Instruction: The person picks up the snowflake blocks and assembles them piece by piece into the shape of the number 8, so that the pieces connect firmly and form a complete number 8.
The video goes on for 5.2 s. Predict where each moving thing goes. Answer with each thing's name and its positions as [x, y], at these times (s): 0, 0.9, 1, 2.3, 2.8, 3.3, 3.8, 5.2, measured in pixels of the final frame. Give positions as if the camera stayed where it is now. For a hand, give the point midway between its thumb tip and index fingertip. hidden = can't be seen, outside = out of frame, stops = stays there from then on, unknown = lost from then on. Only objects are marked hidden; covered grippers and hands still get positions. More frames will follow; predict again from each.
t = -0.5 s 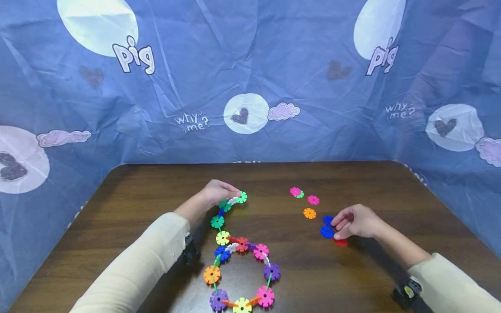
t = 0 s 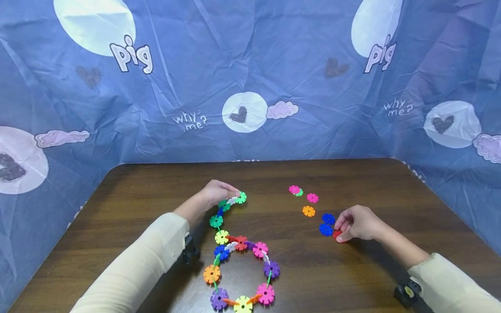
multicolored snowflake block assembly: [240, 243] [240, 244] [240, 245] [245, 249] stops
red snowflake block: [339, 236] [305, 228] [291, 221] [249, 196] [247, 194] [245, 200] stops
blue snowflake block: [326, 230] [326, 230] [326, 230] [326, 230] [326, 230] [326, 230] [325, 228] [262, 206]
right hand: [330, 233] [299, 222] [287, 215] [248, 196] [244, 195] [261, 200] [314, 222] [259, 203]

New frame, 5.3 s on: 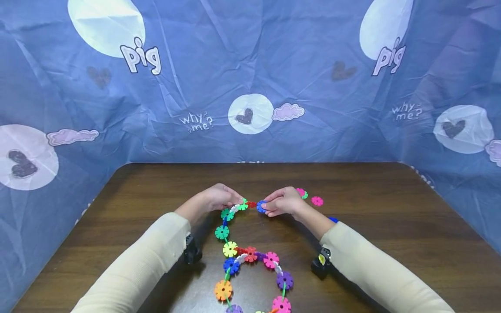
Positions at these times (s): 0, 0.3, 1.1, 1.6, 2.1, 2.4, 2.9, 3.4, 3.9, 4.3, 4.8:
light green snowflake block: [243, 204] [243, 206] [237, 203] [234, 206] [226, 208] [225, 208] [222, 210] [223, 210] [225, 210] stops
red snowflake block: [251, 204] [252, 205] [245, 201] [243, 205] [236, 206] [233, 207] [232, 208] [232, 208] [233, 207] stops
blue snowflake block: [262, 207] [261, 206] [254, 202] [253, 204] [244, 204] [243, 206] [241, 206] [241, 206] [242, 206] stops
blue snowflake block: [333, 220] [333, 220] [333, 220] [333, 220] [333, 220] [333, 221] [334, 226] [302, 221] [264, 212] [256, 207] [253, 204]
right hand: [260, 202] [259, 201] [256, 196] [256, 197] [298, 198] [321, 217] [324, 222] [294, 215] [261, 207] [253, 204] [250, 204]

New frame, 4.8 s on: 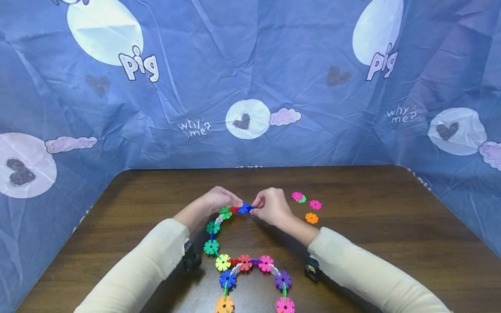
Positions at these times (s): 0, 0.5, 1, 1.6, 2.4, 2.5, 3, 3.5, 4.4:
multicolored snowflake block assembly: [245, 263] [256, 264] [261, 256] [261, 256] [260, 256] [260, 256] [260, 258] [262, 259] [283, 259]
light green snowflake block: [225, 213] [228, 212] [225, 213] [224, 214] [223, 215] [224, 215] [225, 216] [225, 218] [228, 229]
red snowflake block: [235, 210] [236, 208] [233, 207] [232, 208] [231, 209] [231, 209] [233, 211] [234, 212] [233, 220]
orange snowflake block: [312, 218] [312, 218] [312, 218] [312, 218] [298, 211] [294, 210] [264, 208] [259, 209] [252, 205]
right hand: [249, 208] [249, 202] [250, 201] [299, 209] [294, 208] [291, 207] [263, 205] [258, 204] [254, 201]

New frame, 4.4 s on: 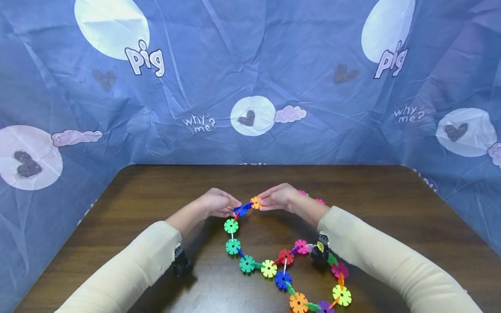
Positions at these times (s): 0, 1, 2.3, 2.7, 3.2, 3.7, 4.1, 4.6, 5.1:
light green snowflake block: [231, 226] [229, 232] [229, 234] [229, 234] [228, 234] [229, 232] [231, 238] [228, 245] [228, 245]
red snowflake block: [236, 217] [234, 222] [234, 225] [234, 224] [234, 224] [234, 221] [235, 229] [230, 235] [230, 235]
blue snowflake block: [240, 211] [238, 215] [239, 217] [238, 216] [237, 216] [237, 214] [237, 220] [232, 226] [232, 226]
blue snowflake block: [247, 206] [246, 211] [246, 213] [245, 212] [244, 211] [244, 209] [244, 214] [238, 219] [238, 219]
orange snowflake block: [256, 203] [254, 207] [255, 209] [254, 208] [252, 207] [253, 205] [252, 208] [246, 213] [246, 214]
pink snowflake block: [320, 202] hidden [295, 209] [273, 209] [264, 209] [260, 203] [259, 205] [254, 211] [254, 211]
left hand: [239, 202] [250, 203] [251, 204] [253, 202] [251, 202] [250, 199] [249, 203] [244, 207] [246, 207]
right hand: [257, 198] [271, 196] [293, 205] [273, 207] [261, 208] [259, 204] [260, 204] [291, 192] [292, 191]

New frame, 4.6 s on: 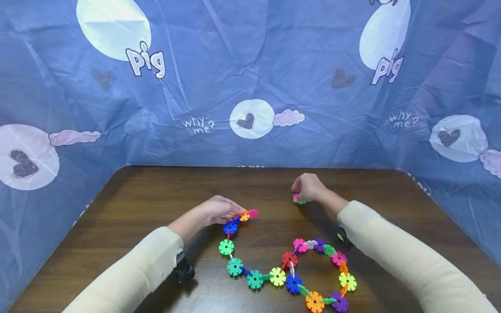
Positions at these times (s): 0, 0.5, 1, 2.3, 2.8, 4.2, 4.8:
light green snowflake block: [226, 247] [226, 247] [226, 248] [227, 247] [225, 246] [222, 256] [220, 256]
red snowflake block: [229, 237] [229, 238] [229, 237] [229, 238] [228, 236] [222, 246] [221, 246]
blue snowflake block: [230, 228] [230, 228] [231, 229] [231, 228] [229, 227] [223, 236] [222, 236]
blue snowflake block: [236, 221] [236, 221] [237, 222] [238, 221] [235, 219] [229, 228] [227, 228]
orange snowflake block: [244, 216] [244, 216] [245, 216] [246, 216] [243, 214] [234, 220] [233, 220]
pink snowflake block: [253, 213] [253, 213] [253, 214] [254, 214] [250, 210] [243, 217] [241, 217]
pink snowflake block: [297, 197] [295, 195] [278, 206] [265, 214] [260, 210] [253, 214] [251, 213]
right hand: [289, 194] [290, 193] [274, 202] [259, 209] [256, 203] [289, 191] [292, 198]

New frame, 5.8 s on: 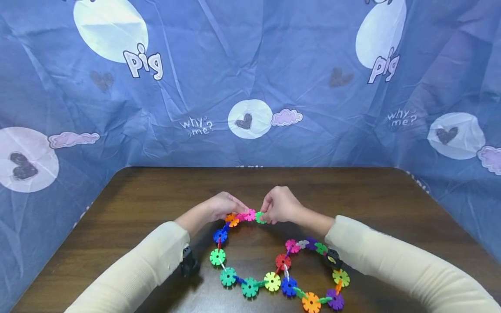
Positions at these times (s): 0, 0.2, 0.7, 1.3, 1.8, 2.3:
multicolored snowflake block assembly: [283, 262] [284, 262] [292, 250] [297, 240] [291, 240] [280, 239]
light green snowflake block: [218, 256] [219, 257] [230, 258] [242, 266] [240, 275] [237, 280]
red snowflake block: [219, 246] [220, 246] [228, 247] [238, 256] [235, 264] [233, 268]
blue snowflake block: [220, 237] [220, 236] [227, 236] [233, 246] [230, 254] [230, 257]
blue snowflake block: [225, 228] [226, 228] [231, 228] [235, 237] [234, 243] [234, 246]
orange snowflake block: [232, 220] [231, 220] [233, 218] [237, 226] [237, 233] [239, 236]
pink snowflake block: [240, 217] [241, 217] [241, 213] [244, 220] [246, 227] [248, 231]
pink snowflake block: [250, 215] [249, 214] [249, 209] [251, 214] [254, 224] [256, 229]
light green snowflake block: [261, 217] [259, 216] [256, 208] [261, 213] [264, 224] [267, 230]
left hand: [246, 210] [246, 208] [245, 205] [248, 210] [252, 218] [255, 223]
right hand: [259, 216] [257, 214] [255, 207] [291, 218] [288, 233] [276, 230]

